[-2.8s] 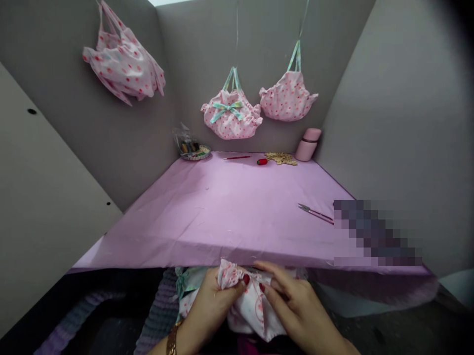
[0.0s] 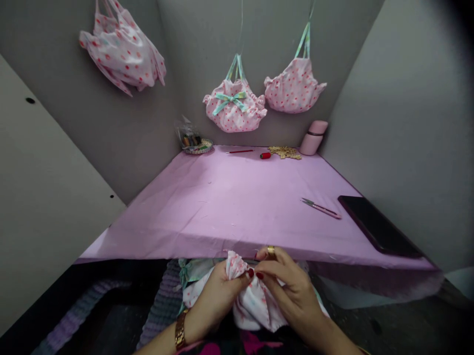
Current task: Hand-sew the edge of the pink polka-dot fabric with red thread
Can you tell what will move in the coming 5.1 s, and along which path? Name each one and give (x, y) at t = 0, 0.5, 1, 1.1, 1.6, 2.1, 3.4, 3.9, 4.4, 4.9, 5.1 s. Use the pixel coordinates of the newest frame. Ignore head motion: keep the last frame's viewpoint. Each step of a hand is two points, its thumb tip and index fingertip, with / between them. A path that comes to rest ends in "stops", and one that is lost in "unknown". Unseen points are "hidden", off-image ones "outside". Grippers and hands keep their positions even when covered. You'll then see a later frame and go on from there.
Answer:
pink polka-dot fabric piece: (256, 298) (264, 290) (262, 287) (260, 288) (260, 287) (261, 287) (253, 294) stops
needle with red thread: (258, 281) (265, 277) (271, 274) (272, 273) (286, 270) hidden (262, 282) stops
left hand: (256, 274)/(255, 278) (247, 267)/(250, 269) (244, 259)/(247, 262) (244, 259)/(247, 263) (243, 260)/(246, 264) (243, 259)/(246, 264) (251, 265)/(251, 276) (250, 268)/(253, 275) (252, 269)/(255, 278) (253, 269)/(251, 280) (253, 268)/(249, 279)

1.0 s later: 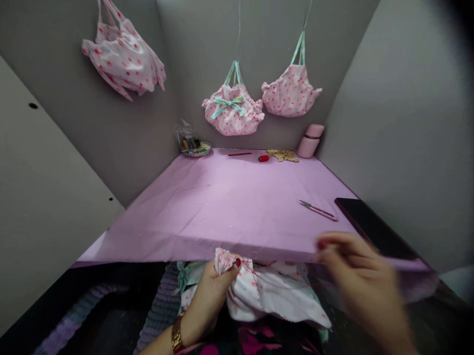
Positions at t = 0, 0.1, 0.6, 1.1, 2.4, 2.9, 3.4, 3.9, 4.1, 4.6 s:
pink polka-dot fabric piece: (259, 289) (257, 290) (258, 289) (259, 290) (250, 296) stops
needle with red thread: (268, 276) (269, 276) (283, 272) hidden (259, 284) stops
left hand: (241, 262)/(245, 265) (241, 262)/(245, 265) (240, 262)/(244, 267) (240, 262)/(244, 266) (248, 268)/(249, 278) (248, 270)/(251, 277) (250, 272)/(252, 281) (250, 271)/(249, 282) stops

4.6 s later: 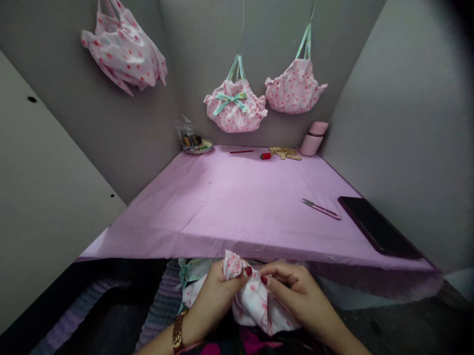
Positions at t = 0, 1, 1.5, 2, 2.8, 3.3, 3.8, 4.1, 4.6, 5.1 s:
pink polka-dot fabric piece: (254, 296) (253, 301) (265, 294) (266, 292) (263, 288) (264, 287) (264, 288) (252, 288) (251, 286) (259, 288)
needle with red thread: (261, 284) (276, 274) (285, 267) (307, 269) hidden hidden hidden (258, 284) (259, 290) (294, 310)
left hand: (252, 270)/(248, 279) (256, 272)/(252, 280) (252, 272)/(254, 276) (250, 270)/(252, 273) (243, 263)/(247, 269) (243, 259)/(246, 267) (247, 263)/(248, 267) (244, 262)/(245, 269) (244, 261)/(244, 268) (240, 259)/(242, 266)
right hand: (263, 277)/(253, 278) (255, 274)/(252, 279) (321, 247)/(323, 251) (345, 243)/(345, 229) unknown

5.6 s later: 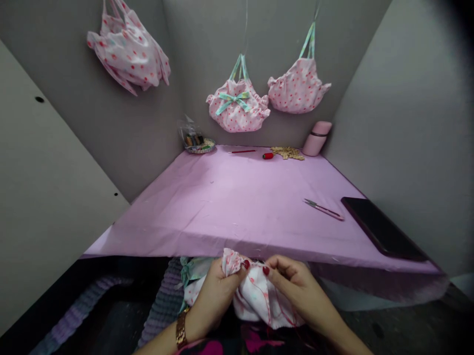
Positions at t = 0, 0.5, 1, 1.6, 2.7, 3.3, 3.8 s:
pink polka-dot fabric piece: (257, 292) (260, 292) (256, 294) (257, 295) (256, 298) (257, 299) (258, 301)
needle with red thread: (267, 288) (277, 279) (262, 279) (262, 279) (261, 282) stops
left hand: (250, 266)/(251, 273) (250, 264)/(250, 273) (251, 266)/(251, 276) (254, 270)/(256, 276) (254, 271)/(252, 281) (252, 271)/(248, 280) (254, 275)/(249, 280)
right hand: (265, 267)/(263, 271) (279, 264)/(276, 268) (268, 274)/(254, 272) (267, 274)/(252, 269) (264, 276)/(251, 276) (264, 277)/(255, 280) (261, 278)/(257, 284)

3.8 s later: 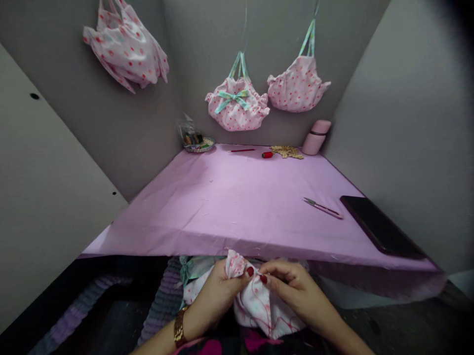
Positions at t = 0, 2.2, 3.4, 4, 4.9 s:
pink polka-dot fabric piece: (258, 300) (263, 285) (256, 284) (256, 286) (254, 290)
needle with red thread: (261, 283) hidden (280, 296) (267, 286) (258, 273)
left hand: (254, 273)/(249, 279) (243, 256)/(245, 264) (241, 257)/(244, 265) (247, 261)/(248, 269) (250, 263)/(251, 271)

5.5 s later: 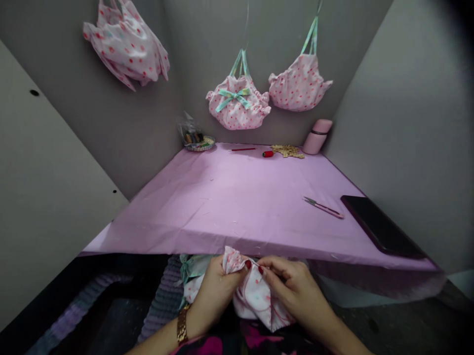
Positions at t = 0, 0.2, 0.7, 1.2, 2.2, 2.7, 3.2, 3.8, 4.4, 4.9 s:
pink polka-dot fabric piece: (255, 291) (255, 291) (256, 293) (259, 295) (261, 291) (266, 287) (259, 285) (265, 289) (260, 283) (251, 283)
needle with red thread: (258, 272) (258, 272) (259, 273) (259, 275) (269, 267) (268, 269) (268, 271) (294, 260) hidden hidden
left hand: (252, 266)/(253, 272) (252, 267)/(251, 271) (251, 267)/(250, 272) (254, 271)/(252, 274) (250, 268)/(254, 271) (248, 262)/(255, 258) (247, 260)/(250, 264) (246, 263)/(248, 268) (239, 255)/(242, 259) (242, 257)/(243, 263)
right hand: (263, 269)/(251, 270) (263, 270)/(251, 272) (261, 269)/(256, 277) (259, 269)/(256, 277) (292, 259)/(290, 262) unknown

